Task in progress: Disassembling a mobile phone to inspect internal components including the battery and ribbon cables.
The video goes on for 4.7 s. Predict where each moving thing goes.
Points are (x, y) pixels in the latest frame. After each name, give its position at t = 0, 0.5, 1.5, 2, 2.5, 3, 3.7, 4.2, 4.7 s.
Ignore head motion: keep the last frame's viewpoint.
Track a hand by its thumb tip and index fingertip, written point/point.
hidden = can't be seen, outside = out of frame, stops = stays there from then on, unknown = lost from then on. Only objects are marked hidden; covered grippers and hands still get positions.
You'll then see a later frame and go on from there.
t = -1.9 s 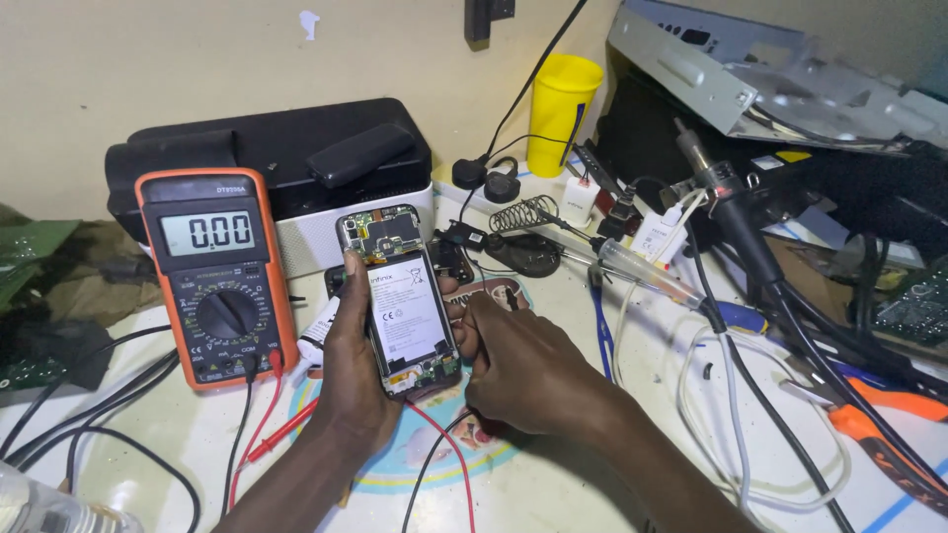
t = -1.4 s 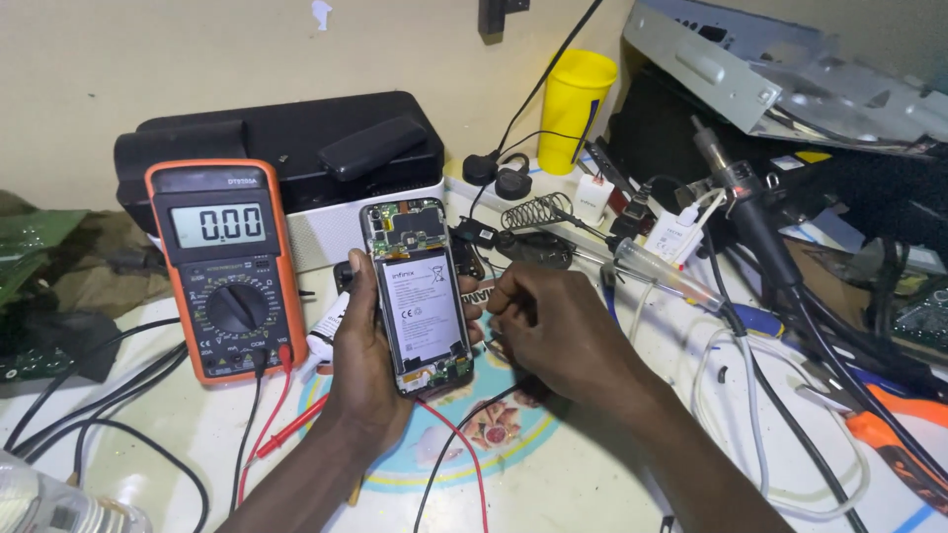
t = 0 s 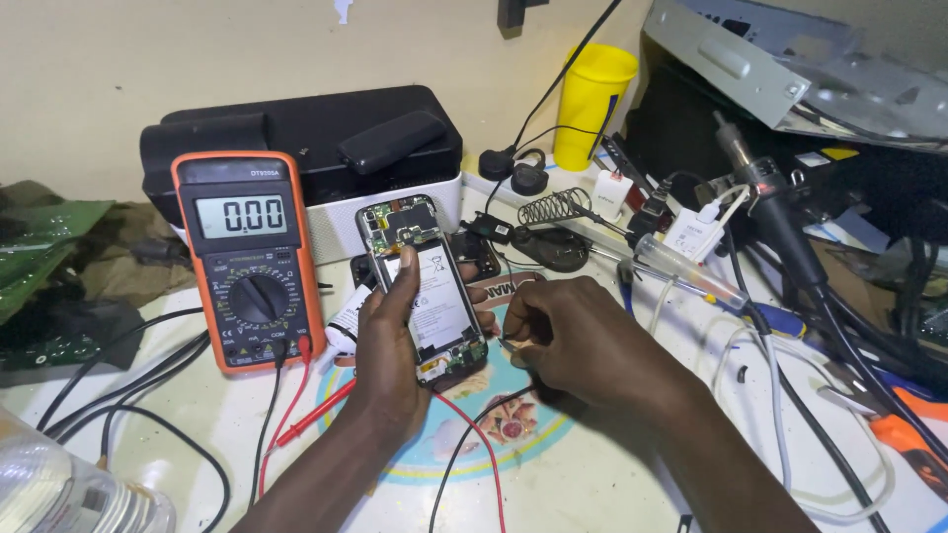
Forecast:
thin metal tweezers: (511, 345) (505, 361) (509, 366) (511, 368) (502, 377) (495, 390) (480, 394) (492, 399) (494, 403)
left hand: (414, 253)/(466, 268) (416, 252)/(472, 272) (407, 239)/(455, 256) (399, 243)/(454, 258) (400, 251)/(444, 259) (381, 239)/(454, 259) stops
right hand: (517, 356)/(518, 346) (527, 370)/(515, 347) (508, 372)/(500, 347) (549, 368)/(534, 358) (542, 379)/(514, 337) (532, 391)/(507, 363) (486, 398)/(489, 388) (495, 407)/(496, 403) (547, 392)/(529, 406)

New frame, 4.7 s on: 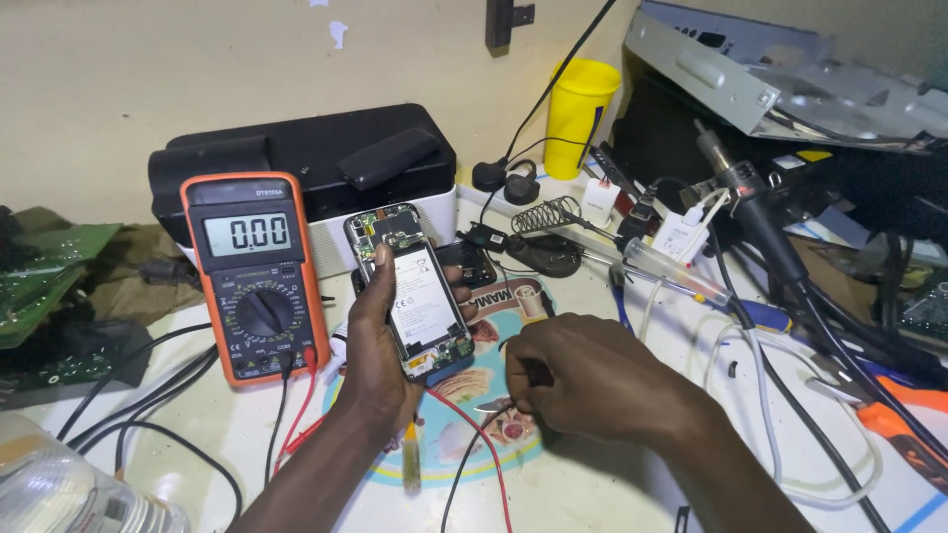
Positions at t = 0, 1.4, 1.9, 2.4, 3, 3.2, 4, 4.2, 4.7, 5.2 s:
opened smartphone: (409, 292) (453, 291) (449, 293) (455, 282) (425, 281) (424, 282) (423, 283) (429, 284) (459, 297) (484, 297)
white phone battery: (416, 302) (451, 288) (452, 298) (462, 292) (431, 288) (430, 288) (429, 290) (432, 291) (435, 306) (438, 320)
thin metal tweezers: (496, 404) hidden hidden hidden (507, 291) (507, 292) (486, 312) (501, 302) (513, 295) hidden
black and orange ribbon cable: hidden hidden hidden hidden hidden hidden hidden hidden (460, 282) (486, 291)
left hand: (385, 252)/(450, 264) (434, 268)/(471, 272) (456, 280)/(492, 267) (472, 286)/(457, 256) (470, 280)/(433, 259) (471, 278)/(431, 259) (482, 284)/(432, 258) (500, 284)/(439, 255) (450, 286)/(446, 266) (428, 294)/(473, 270)

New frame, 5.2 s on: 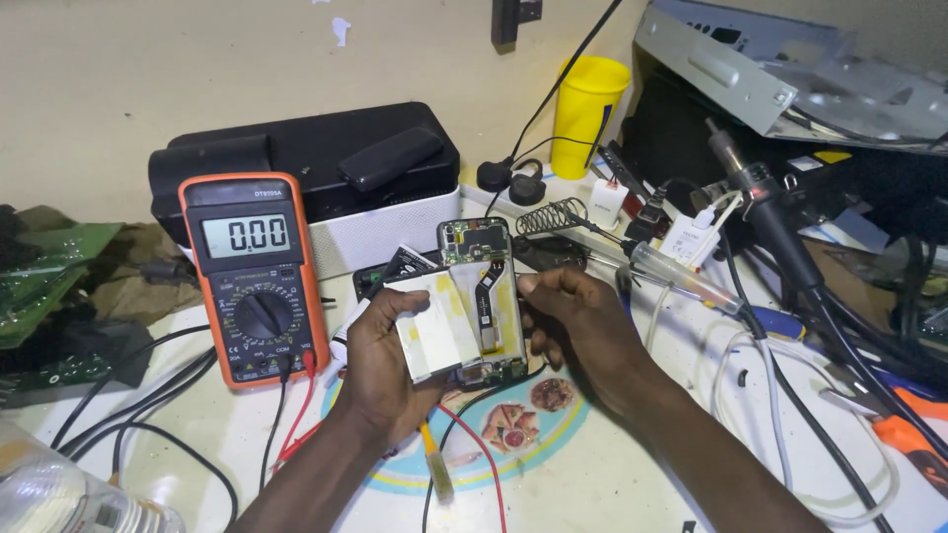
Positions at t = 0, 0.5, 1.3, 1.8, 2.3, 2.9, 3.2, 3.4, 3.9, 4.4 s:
opened smartphone: (483, 302) (526, 286) (525, 295) (497, 299) (506, 307) (480, 310) (458, 302) (454, 303) (456, 303) (465, 303)
white phone battery: (436, 326) (434, 334) (453, 342) (439, 330) (425, 318) hidden hidden hidden hidden hidden
thin metal tweezers: hidden hidden hidden hidden (528, 275) (504, 295) (485, 310) (481, 323) (470, 322) (480, 331)
black and orange ribbon cable: (486, 296) (527, 282) (526, 288) (500, 294) (508, 302) (478, 320) (460, 325) (458, 330) (459, 330) (469, 339)
left hand: (425, 300)/(472, 275) (434, 307)/(467, 274) (458, 298)/(445, 257) (498, 314)/(510, 283) (499, 314)/(512, 277) (445, 276)/(491, 270) (418, 264)/(475, 259) (414, 268)/(483, 266) (413, 264)/(481, 256) (420, 271)/(475, 263)
right hand: (523, 290)/(526, 297) (545, 271)/(549, 289) (545, 272)/(545, 287) (525, 284)/(532, 296) (535, 281)/(532, 257) (520, 296)/(517, 292) (500, 308)/(492, 301) (500, 313)/(503, 300) (494, 311)/(499, 292) (471, 341)/(463, 317)

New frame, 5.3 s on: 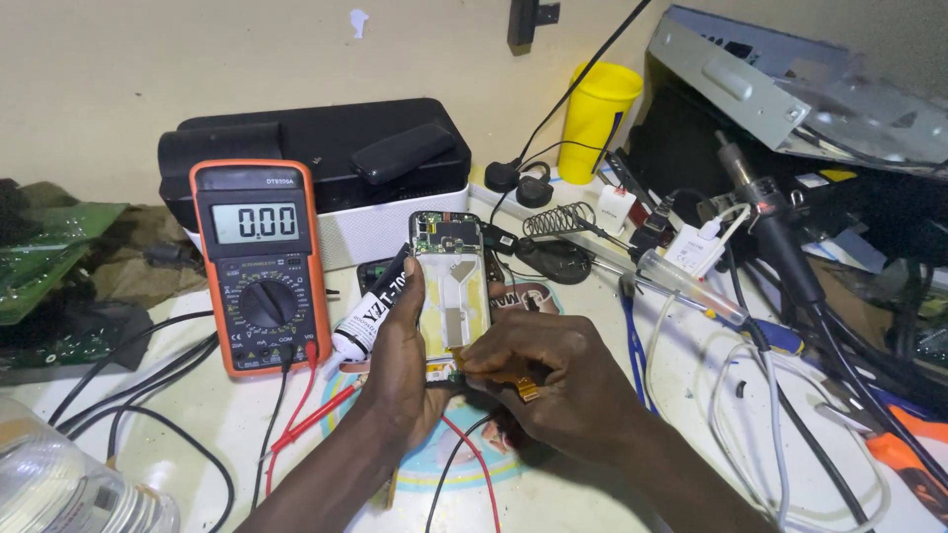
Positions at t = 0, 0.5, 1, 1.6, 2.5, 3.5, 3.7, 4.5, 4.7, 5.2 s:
opened smartphone: (450, 299) (454, 295) (455, 300) (453, 299) (462, 286) (497, 345) (493, 341) (498, 341) (498, 340) (458, 303)
thin metal tweezers: (542, 311) (567, 301) (537, 307) (523, 321) hidden hidden hidden hidden hidden hidden
black and orange ribbon cable: (501, 376) (485, 403) (494, 382) (474, 361) (563, 305) (574, 350) (575, 351) (587, 347) (589, 347) (530, 291)
left hand: (410, 259)/(496, 274) (491, 354)/(489, 273) (478, 326)/(475, 280) (454, 272)/(495, 264) (505, 311)/(502, 297) (527, 337)/(541, 294) (526, 336)/(540, 318) (529, 335)/(544, 305) (530, 336)/(540, 337) (498, 324)/(507, 325)
right hand: (477, 384)/(466, 372) (550, 308)/(532, 299) (530, 319)/(512, 295) (526, 326)/(512, 302) (546, 305)/(564, 274) (557, 299)/(606, 292) (556, 297)/(601, 283) (556, 294)/(610, 282) (555, 296)/(608, 281) (551, 292)/(561, 272)

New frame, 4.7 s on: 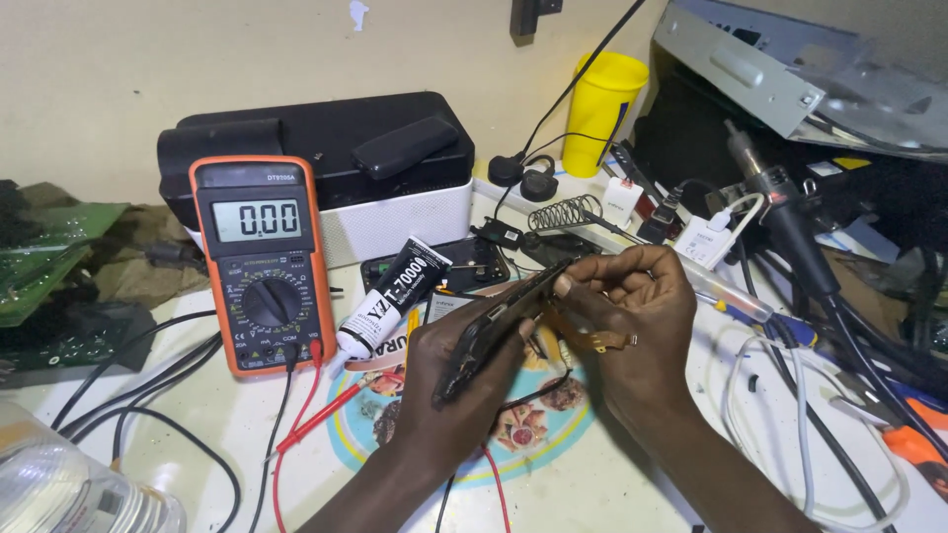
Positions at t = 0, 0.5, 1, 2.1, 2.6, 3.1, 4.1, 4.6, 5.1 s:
opened smartphone: (499, 330) (458, 294) (451, 293) (436, 272) (439, 264) (432, 264) (428, 262) (423, 268) (424, 258)
black and orange ribbon cable: (592, 336) (532, 281) (513, 274) (515, 321) (495, 296) (459, 271) (465, 286) (450, 267) (446, 270)
left hand: (532, 326)/(542, 326) (499, 314)/(508, 316) (494, 309)/(504, 293) (466, 293)/(446, 265) (488, 333)/(421, 240) (482, 321)/(387, 249) (480, 317)/(375, 256) (477, 319)/(413, 238) (490, 309)/(384, 241)
right hand: (557, 285)/(611, 269) (552, 281)/(563, 260) (545, 278)/(534, 260) (529, 358)/(534, 339) (525, 347)/(529, 346) (537, 359)/(527, 340) (527, 392)/(535, 356) (526, 363)/(516, 329) (527, 298)/(527, 293)

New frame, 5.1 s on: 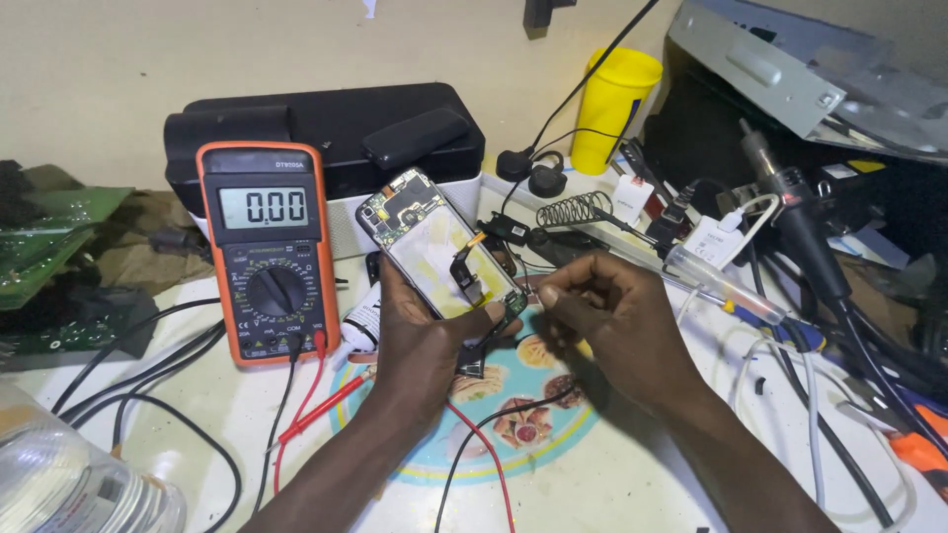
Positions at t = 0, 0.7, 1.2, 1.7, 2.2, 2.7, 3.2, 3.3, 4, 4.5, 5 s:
opened smartphone: (440, 255) (448, 251) (457, 258) (453, 257) (454, 255) (453, 256) (457, 256) (459, 257) (449, 262) (447, 263) (476, 278)
thin metal tweezers: (535, 292) hidden hidden hidden hidden hidden (572, 316) (575, 318) (567, 321) (537, 306) hidden
black and orange ribbon cable: (462, 268) (513, 311) (519, 317) (500, 297) (516, 310) (514, 310) (530, 315) (534, 316) (517, 299) (474, 278) (527, 309)
left hand: (507, 308)/(398, 236) (523, 321)/(451, 233) (525, 326)/(464, 238) (519, 322)/(452, 238) (517, 318)/(448, 234) (521, 323)/(445, 234) (521, 322)/(458, 235) (523, 322)/(460, 235) (535, 323)/(441, 234) (531, 325)/(434, 236) (530, 344)/(460, 232)
right hand: (542, 298)/(542, 293) (528, 303)/(529, 304) (537, 324)/(538, 315) (535, 322)/(533, 315) (534, 317)/(533, 318) (531, 322)/(533, 316) (542, 322)/(534, 310) (540, 322)/(534, 314) (536, 332)/(534, 325) (542, 318)/(543, 310) (531, 314)/(535, 303)

